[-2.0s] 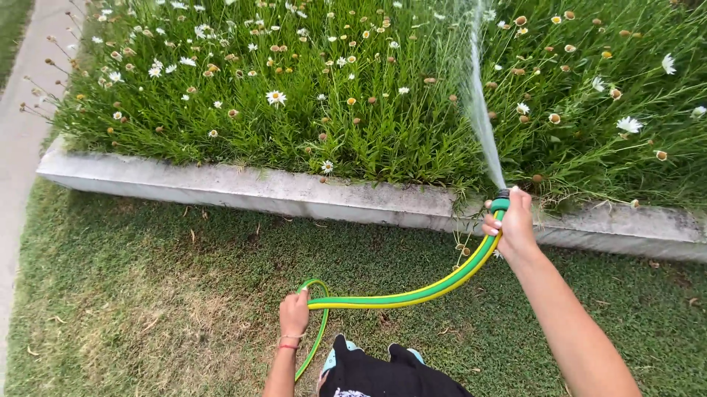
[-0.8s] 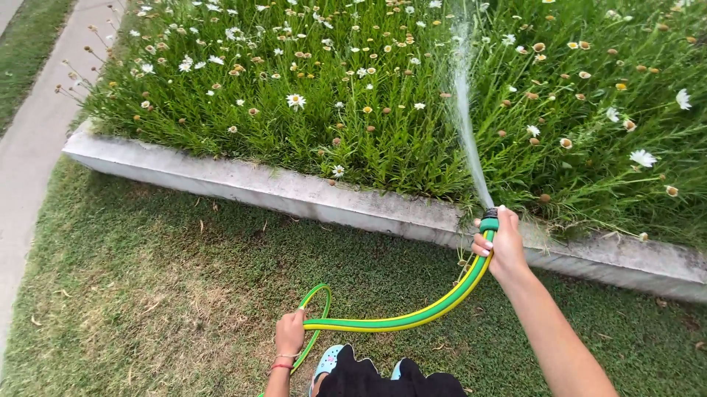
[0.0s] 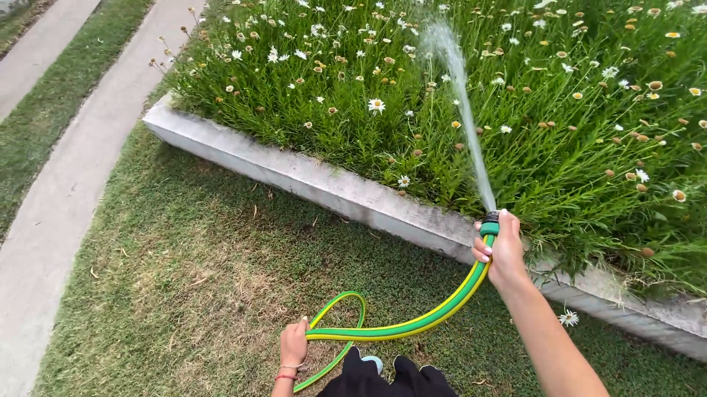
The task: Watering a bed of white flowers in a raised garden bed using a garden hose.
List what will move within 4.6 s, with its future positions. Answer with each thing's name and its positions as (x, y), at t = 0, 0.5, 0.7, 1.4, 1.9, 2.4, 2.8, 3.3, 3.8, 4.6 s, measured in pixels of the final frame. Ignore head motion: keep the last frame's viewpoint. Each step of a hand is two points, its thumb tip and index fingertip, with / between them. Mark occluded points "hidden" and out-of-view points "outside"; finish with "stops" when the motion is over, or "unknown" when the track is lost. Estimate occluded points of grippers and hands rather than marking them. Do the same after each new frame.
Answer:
green and yellow garden hose: (425, 322) (379, 313) (360, 312) (339, 308) (340, 312) (343, 310) (346, 309) (344, 286) (352, 289) (361, 296)
left hand: (305, 318)/(309, 337) (275, 308)/(280, 325) (266, 310)/(272, 329) (252, 320)/(259, 339) (253, 321)/(261, 340) (257, 323)/(264, 338) (256, 323)/(261, 339) (251, 308)/(259, 323) (253, 307)/(261, 323) (270, 312)/(275, 327)
right hand: (503, 211)/(495, 217) (443, 198)/(435, 203) (411, 192)/(407, 197) (376, 184)/(370, 190) (374, 190)/(368, 195) (374, 185)/(367, 191) (379, 192)/(369, 197) (386, 177)/(382, 181) (389, 175)/(383, 179) (402, 177)/(396, 180)

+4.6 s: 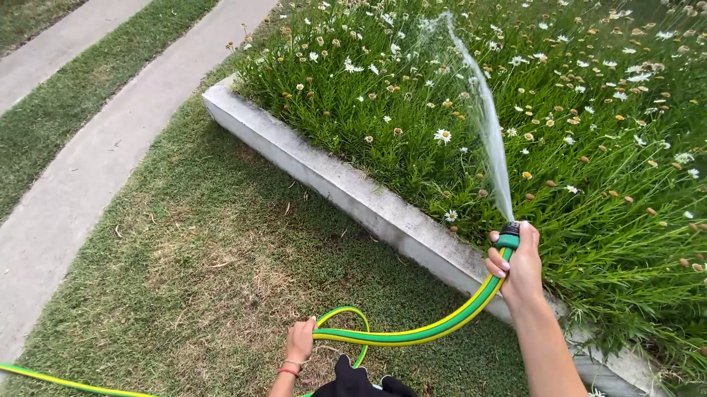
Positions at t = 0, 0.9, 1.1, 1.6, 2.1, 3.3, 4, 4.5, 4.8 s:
green and yellow garden hose: (431, 331) (434, 348) (428, 355) (419, 356) (401, 356) (406, 360) (413, 356) (418, 358) (418, 360)
left hand: (312, 319)/(316, 336) (318, 320)/(320, 341) (315, 324)/(317, 343) (306, 329)/(310, 349) (293, 335)/(299, 353) (296, 338)/(301, 355) (298, 330)/(304, 347) stops
right hand: (523, 223)/(513, 224) (532, 246)/(522, 249) (516, 249)/(507, 253) (492, 241)/(481, 252) (454, 240)/(447, 248) (447, 235)/(439, 239) (464, 242)/(451, 244) (475, 251)/(465, 255) (475, 248)/(466, 255)

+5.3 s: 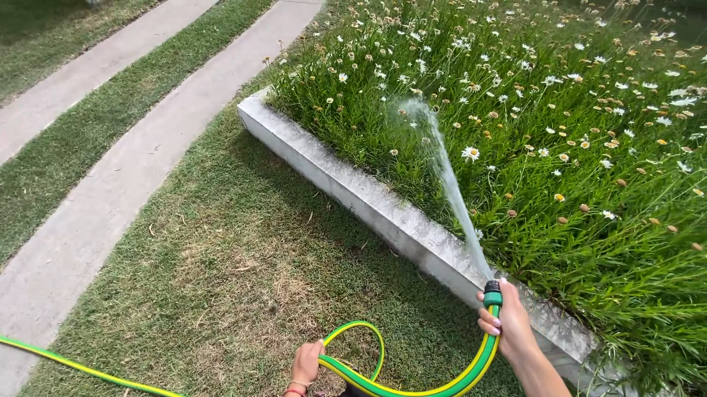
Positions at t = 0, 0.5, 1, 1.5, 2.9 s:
green and yellow garden hose: (434, 393) (434, 395) outside (453, 396) (441, 377)
right hand: (502, 280)/(491, 283) (506, 283)/(495, 283) (512, 301)/(506, 305) (533, 285)/(522, 289) (526, 269)/(514, 271)

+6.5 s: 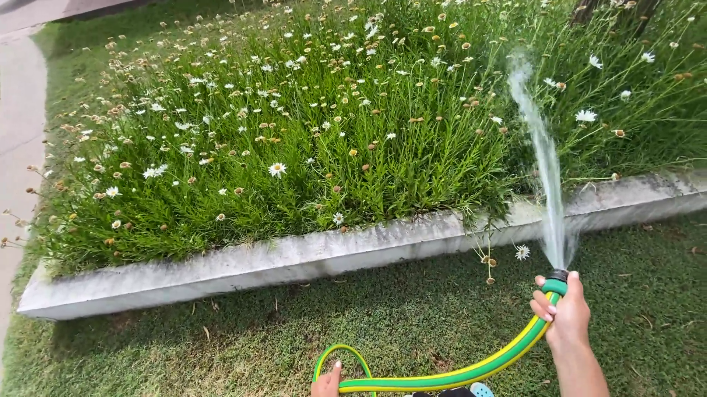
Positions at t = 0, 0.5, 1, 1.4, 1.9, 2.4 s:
green and yellow garden hose: (470, 374) (494, 361) (510, 334) (543, 301) (589, 314) (596, 324)
right hand: (573, 272)/(555, 278) (594, 267)/(579, 269) (636, 245)/(622, 250) (680, 230)/(661, 231) outside outside/(700, 241)

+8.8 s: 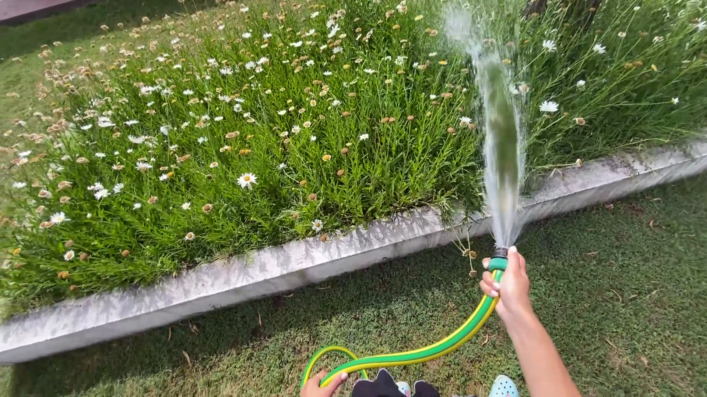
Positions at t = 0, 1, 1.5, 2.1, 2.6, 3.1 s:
green and yellow garden hose: (433, 351) (422, 352) (421, 333) (443, 328) (442, 336) (426, 342)
left hand: (346, 371)/(324, 372) (341, 384)/(320, 389) (346, 393)/outside outside outside outside
right hand: (511, 250)/(497, 252) (477, 240)/(466, 245) (448, 214)/(439, 221) (443, 210)/(436, 218) (436, 215)/(427, 220) (419, 220)/(410, 226)

